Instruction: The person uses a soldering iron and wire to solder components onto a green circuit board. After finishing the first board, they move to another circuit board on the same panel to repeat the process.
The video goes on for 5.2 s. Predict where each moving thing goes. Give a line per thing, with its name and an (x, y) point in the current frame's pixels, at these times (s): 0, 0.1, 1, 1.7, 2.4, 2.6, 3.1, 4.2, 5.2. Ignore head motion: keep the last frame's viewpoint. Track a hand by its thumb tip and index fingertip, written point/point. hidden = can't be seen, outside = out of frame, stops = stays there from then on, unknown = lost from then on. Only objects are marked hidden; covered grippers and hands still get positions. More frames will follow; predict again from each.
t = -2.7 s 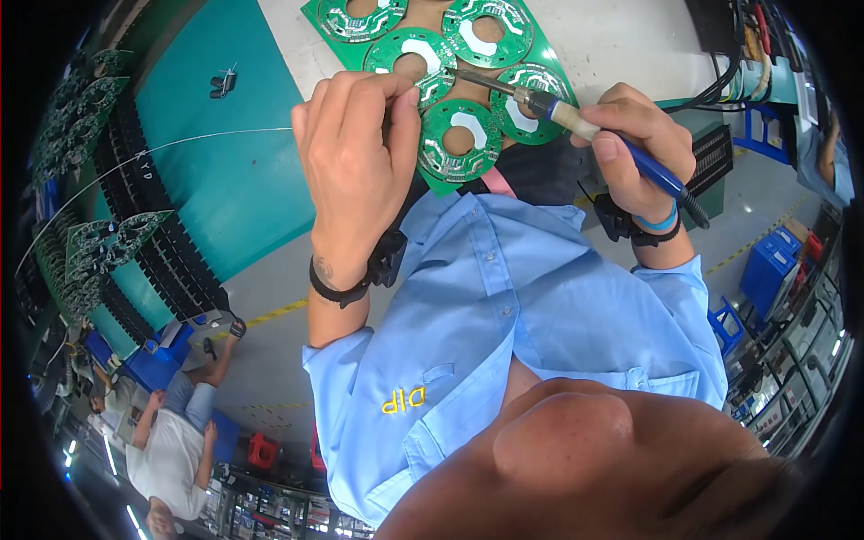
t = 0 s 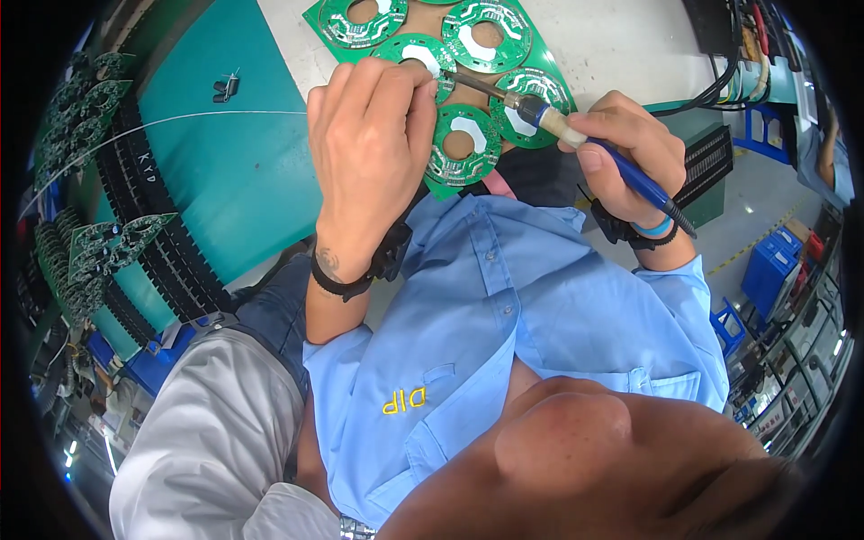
blue-handled soldering iron: (583, 140) (583, 140) (661, 115) (590, 139) (579, 136) (578, 137) (583, 132) (643, 50) (656, 44)
thin silver solder wire: (209, 112) (209, 108) (210, 165) (217, 159) (227, 148) (227, 146) (219, 150) (165, 207) (211, 168)
left hand: (427, 90)/(425, 83) (426, 87)/(426, 83) (397, 97)/(379, 98) (417, 105)/(413, 97) (424, 99)/(417, 90) (425, 100)/(418, 91) (419, 93)/(415, 88) (321, 88)/(307, 96) (357, 79)/(354, 74)
right hand: (580, 143)/(572, 114) (579, 142)/(571, 113) (650, 126)/(641, 102) (598, 149)/(592, 129) (580, 148)/(574, 125) (578, 149)/(573, 125) (582, 143)/(573, 117) (620, 43)/(641, 25) (646, 42)/(656, 17)

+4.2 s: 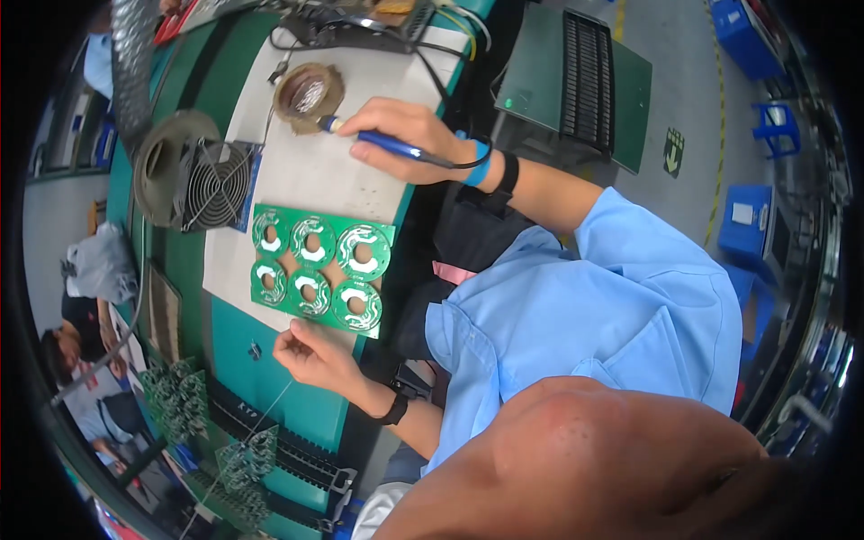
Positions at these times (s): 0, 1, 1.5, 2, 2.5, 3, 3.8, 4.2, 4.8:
blue-handled soldering iron: (367, 136) (393, 95) (397, 94) (399, 95) (409, 90) (395, 103) (407, 168) (382, 206) (390, 238)
thin silver solder wire: (259, 420) (278, 391) (280, 405) (272, 410) (273, 402) (263, 415) (275, 391) (251, 376) (233, 345)
left hand: (292, 322)/(294, 328) (305, 303)/(300, 303) (303, 320)/(299, 323) (304, 326)/(304, 330) (306, 319)/(304, 323) (311, 309)/(307, 316) (322, 305)/(316, 307) (312, 293)/(304, 290) (313, 287)/(308, 279)
right hand: (356, 153)/(343, 134) (389, 103)/(369, 84) (388, 106)/(369, 87) (389, 104)/(370, 87) (397, 99)/(377, 80) (387, 115)/(369, 94) (403, 159)/(384, 142) (383, 205)/(367, 197) (404, 239)/(378, 249)

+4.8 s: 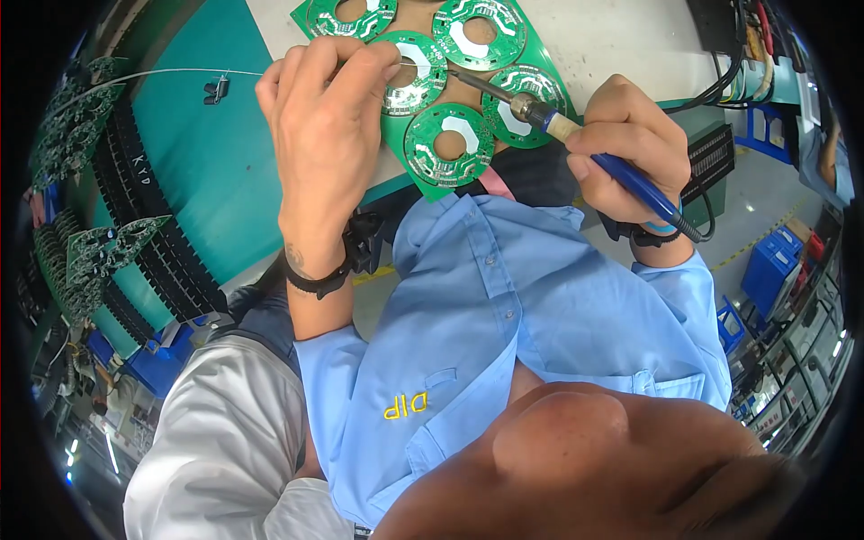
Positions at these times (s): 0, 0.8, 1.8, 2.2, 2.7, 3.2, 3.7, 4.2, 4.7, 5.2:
blue-handled soldering iron: (581, 139) (571, 138) (565, 149) (586, 151) (611, 112) (582, 115) (572, 110) (570, 112) (572, 110) (619, 120)
thin silver solder wire: (189, 69) (198, 62) (199, 72) (196, 95) (190, 107) (199, 42) stops
left hand: (386, 71)/(395, 56) (394, 74)/(402, 68) (397, 76)/(403, 67) (398, 70)/(395, 64) (391, 62)/(380, 54) (392, 38)/(392, 24) (398, 38)/(401, 28) stops
right hand: (579, 151)/(570, 138) (567, 147)/(562, 139) (555, 161)/(557, 144) (586, 159)/(579, 147) (604, 123)/(614, 96) (583, 129)/(573, 104) (566, 125)/(562, 100) (573, 126)/(559, 107) (576, 125)/(562, 108) (623, 125)/(624, 104)

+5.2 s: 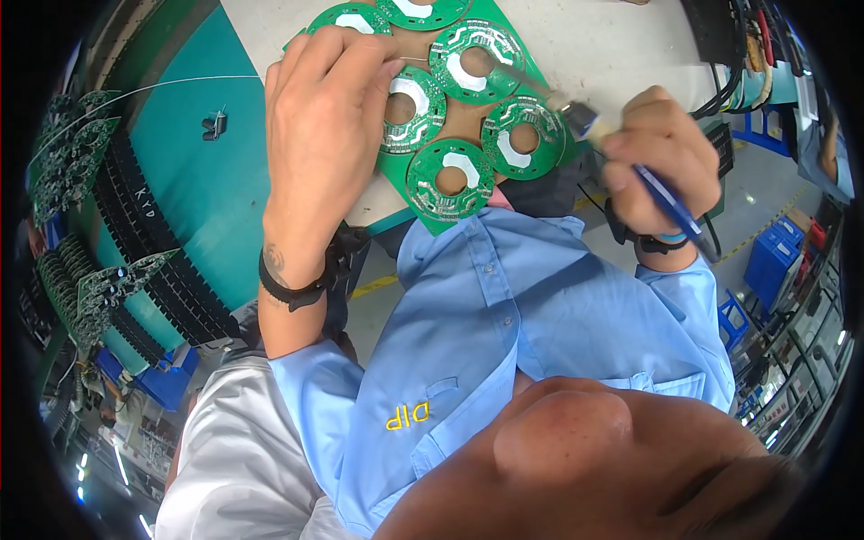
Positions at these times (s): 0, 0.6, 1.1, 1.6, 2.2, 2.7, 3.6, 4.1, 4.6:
blue-handled soldering iron: (610, 144) (605, 156) (558, 143) (559, 143) (573, 132) (574, 128) (681, 62) (605, 123) (595, 124)
thin silver solder wire: (196, 78) (196, 76) (201, 69) (202, 67) (202, 65) (204, 71) (192, 99) (189, 104) (199, 107)
left hand: (390, 69)/(396, 56) (394, 68)/(399, 56) (398, 70)/(406, 53) (405, 75)/(414, 60) (409, 72)/(410, 60) (403, 71)/(408, 59) (377, 63)/(388, 48) (388, 76)/(398, 57) (397, 80)/(410, 60)
right hand: (614, 148)/(614, 130) (607, 167)/(606, 148) (556, 157)/(547, 140) (557, 157)/(547, 140) (576, 147)/(557, 128) (577, 148)/(563, 126) (679, 68)/(683, 45) (595, 131)/(589, 102) (582, 130)/(577, 102)

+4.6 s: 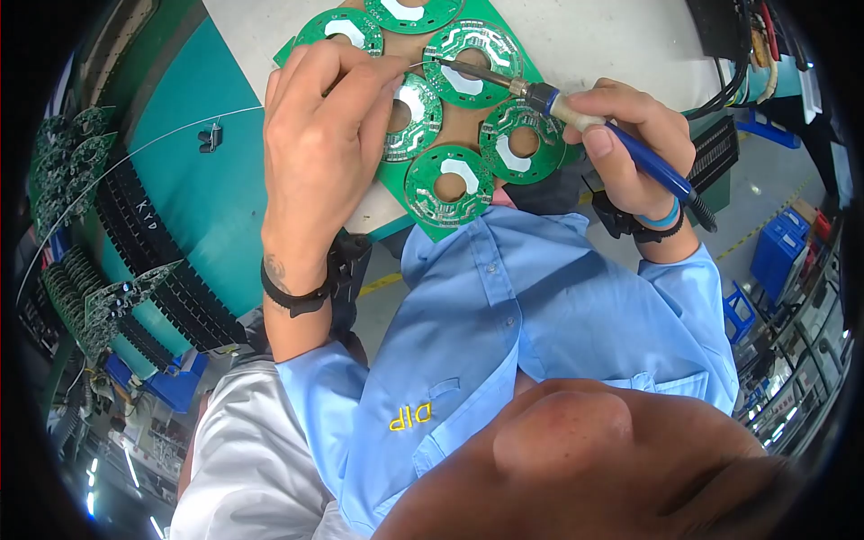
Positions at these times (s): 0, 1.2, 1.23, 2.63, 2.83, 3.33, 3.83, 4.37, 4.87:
blue-handled soldering iron: (591, 124) (588, 130) (589, 130) (553, 79) (546, 77) (549, 73) (531, 74) (540, 77) (540, 79)
thin silver solder wire: (193, 124) (202, 124) (202, 124) (166, 157) (165, 158) (167, 144) (169, 155) (175, 148) (180, 142)
left hand: (388, 85)/(401, 65) (393, 97)/(410, 62) (393, 93)/(409, 61) (343, 75)/(339, 69) (343, 75)/(339, 69) (341, 70)/(335, 60) (352, 70)/(348, 58) unknown
right hand: (577, 131)/(572, 103) (587, 143)/(573, 102) (591, 144)/(577, 102) (548, 89)/(531, 55) (539, 87)/(524, 54) (542, 90)/(527, 58) (539, 87)/(518, 56) (538, 93)/(520, 59) (538, 95)/(519, 61)

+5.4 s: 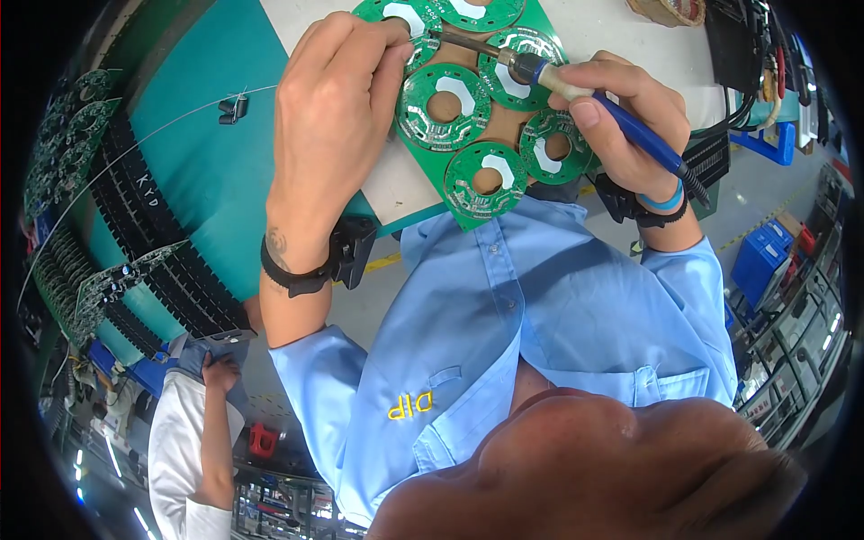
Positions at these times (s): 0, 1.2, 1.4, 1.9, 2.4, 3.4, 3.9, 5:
blue-handled soldering iron: (575, 92) (706, 78) (701, 116) (591, 93) (592, 88) (588, 92) (594, 95) (755, 180)
thin silver solder wire: (203, 108) (188, 111) (190, 119) (200, 104) (201, 103) hidden hidden (126, 139)
left hand: (404, 49)/(407, 33) (383, 49)/(377, 38) (384, 51)/(382, 37) (394, 53)/(397, 42) (395, 51)/(396, 42) unknown
right hand: (569, 106)/(560, 73) (712, 99)/(715, 75) (707, 121)/(706, 88) (587, 106)/(573, 72) (589, 100)/(572, 68) (589, 109)/(568, 64) (591, 110)/(573, 70) (774, 157)/(776, 144)

